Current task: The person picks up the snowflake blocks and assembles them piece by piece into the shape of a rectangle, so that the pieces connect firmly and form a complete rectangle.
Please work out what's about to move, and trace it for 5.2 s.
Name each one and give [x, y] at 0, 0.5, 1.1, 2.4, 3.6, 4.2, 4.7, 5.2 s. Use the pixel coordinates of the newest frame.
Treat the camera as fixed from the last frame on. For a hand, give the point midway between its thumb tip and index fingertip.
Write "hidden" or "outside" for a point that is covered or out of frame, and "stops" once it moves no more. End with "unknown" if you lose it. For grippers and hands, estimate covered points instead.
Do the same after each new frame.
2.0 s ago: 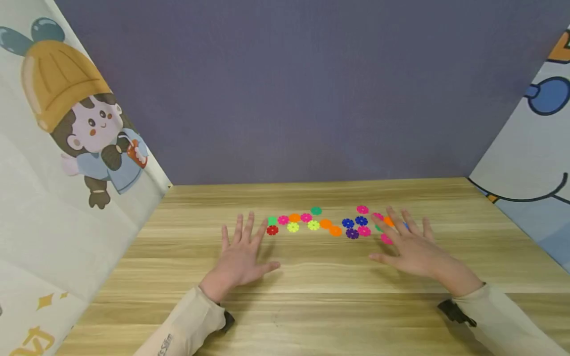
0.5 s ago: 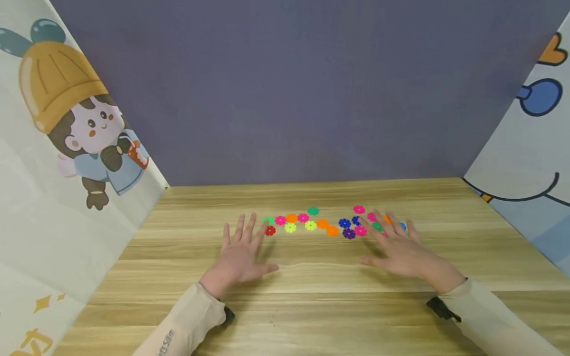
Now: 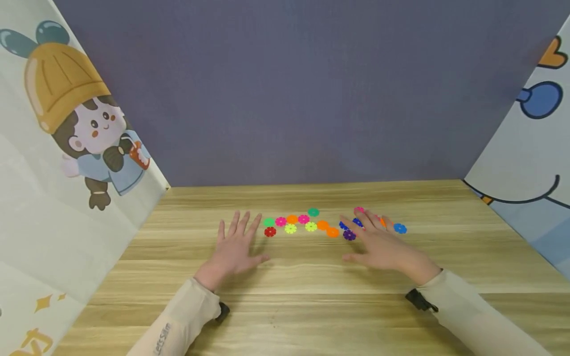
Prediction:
red snowflake block: [270, 231] [270, 231] [270, 231] [268, 230] [268, 232] [274, 232] [280, 223] [285, 223]
left hand: [266, 236] [263, 234] [261, 226] [266, 223] [261, 226] [261, 223] [270, 221] [274, 222]
right hand: [345, 238] [322, 239] [303, 231] [272, 235] [273, 236] [277, 233] [285, 223] [290, 224]

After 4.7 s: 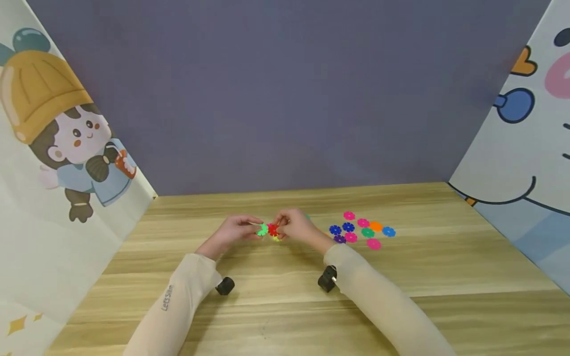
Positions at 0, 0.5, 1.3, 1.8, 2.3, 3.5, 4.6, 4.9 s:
light green snowflake block: [263, 229] [267, 231] [273, 237] [275, 239] [273, 240] [254, 241] stops
red snowflake block: [273, 229] [278, 230] [282, 235] [283, 237] [280, 235] [263, 235] stops
left hand: [262, 228] [267, 229] [273, 234] [275, 236] [272, 237] [254, 238] stops
right hand: [277, 230] [282, 230] [288, 235] stops

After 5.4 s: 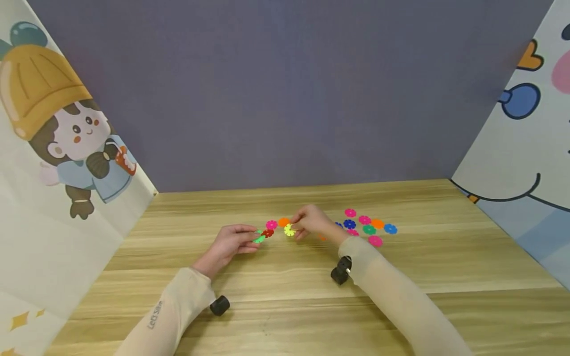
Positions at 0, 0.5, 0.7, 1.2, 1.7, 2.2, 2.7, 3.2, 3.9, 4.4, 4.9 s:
light green snowflake block: [260, 238] [268, 241] [272, 244] [277, 247] [276, 248] [276, 250] [275, 251] [250, 248] [238, 249] stops
red snowflake block: [268, 233] [277, 236] [280, 239] [285, 243] [285, 245] [284, 246] [283, 246] [258, 242] [246, 244] stops
yellow snowflake block: [289, 230] [296, 232] [297, 235] [296, 241] [293, 244] [292, 246] [292, 245] [268, 240] [255, 241] stops
left hand: [259, 235] [269, 238] [272, 241] [277, 245] [277, 246] [276, 246] [276, 247] [252, 245] [240, 247] stops
right hand: [293, 228] [300, 229] [301, 232] [301, 239] [297, 242] [295, 244] [295, 241] [286, 230] [276, 225] [272, 227] [274, 229]

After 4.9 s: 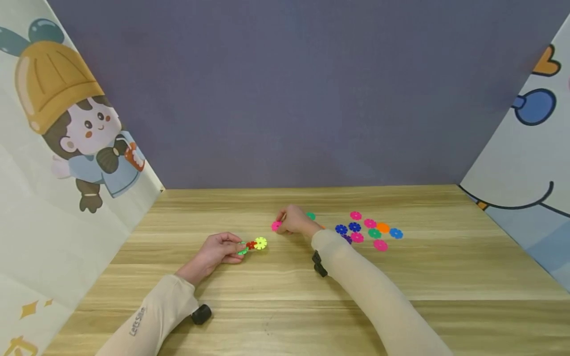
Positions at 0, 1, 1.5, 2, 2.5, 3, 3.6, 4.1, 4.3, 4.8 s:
light green snowflake block: [243, 251] [252, 249] [266, 248] stops
red snowflake block: [251, 245] [260, 243] [274, 243] stops
yellow snowflake block: [261, 243] [270, 242] [284, 242] stops
pink snowflake block: [277, 226] [291, 234] [302, 239] [302, 240] [301, 241] [301, 239] [300, 243] stops
left hand: [245, 248] [254, 245] [268, 245] [274, 245] stops
right hand: [278, 230] [293, 232] [304, 237] [306, 241] [305, 244] [307, 242] [305, 245] [303, 245] stops

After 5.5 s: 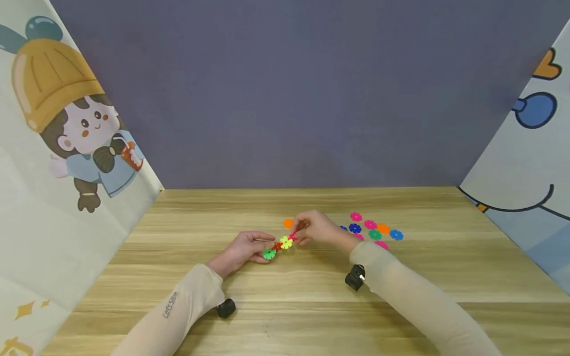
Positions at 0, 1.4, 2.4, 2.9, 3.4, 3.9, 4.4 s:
pink snowflake block: [292, 236] [282, 229] [282, 229] [283, 229] [284, 230] [283, 233] [283, 235]
right hand: [296, 238] [291, 220] [292, 223] [295, 219] [294, 220] [292, 224] [291, 227]

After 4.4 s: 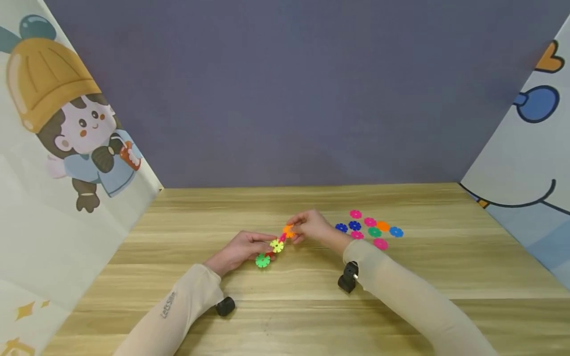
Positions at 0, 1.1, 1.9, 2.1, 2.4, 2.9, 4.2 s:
light green snowflake block: [263, 260] [264, 265] [269, 272] [270, 272] [271, 270] [270, 270] [284, 270]
red snowflake block: [271, 254] [270, 258] [269, 261] [269, 261] [271, 259] [271, 259] [284, 261]
yellow snowflake block: [277, 246] [277, 249] [272, 251] [271, 250] [274, 249] [275, 250] [287, 252]
pink snowflake block: [282, 238] [280, 241] [271, 241] [270, 240] [272, 239] [274, 240] [285, 242]
orange snowflake block: [289, 231] [285, 234] [271, 232] [270, 231] [272, 230] [275, 231] [285, 234]
left hand: [275, 245] [279, 244] [274, 241] [275, 238] [278, 236] [278, 235] [292, 239]
right hand: [291, 230] [290, 230] [309, 225] [310, 231] [310, 233] [313, 236] [303, 235]

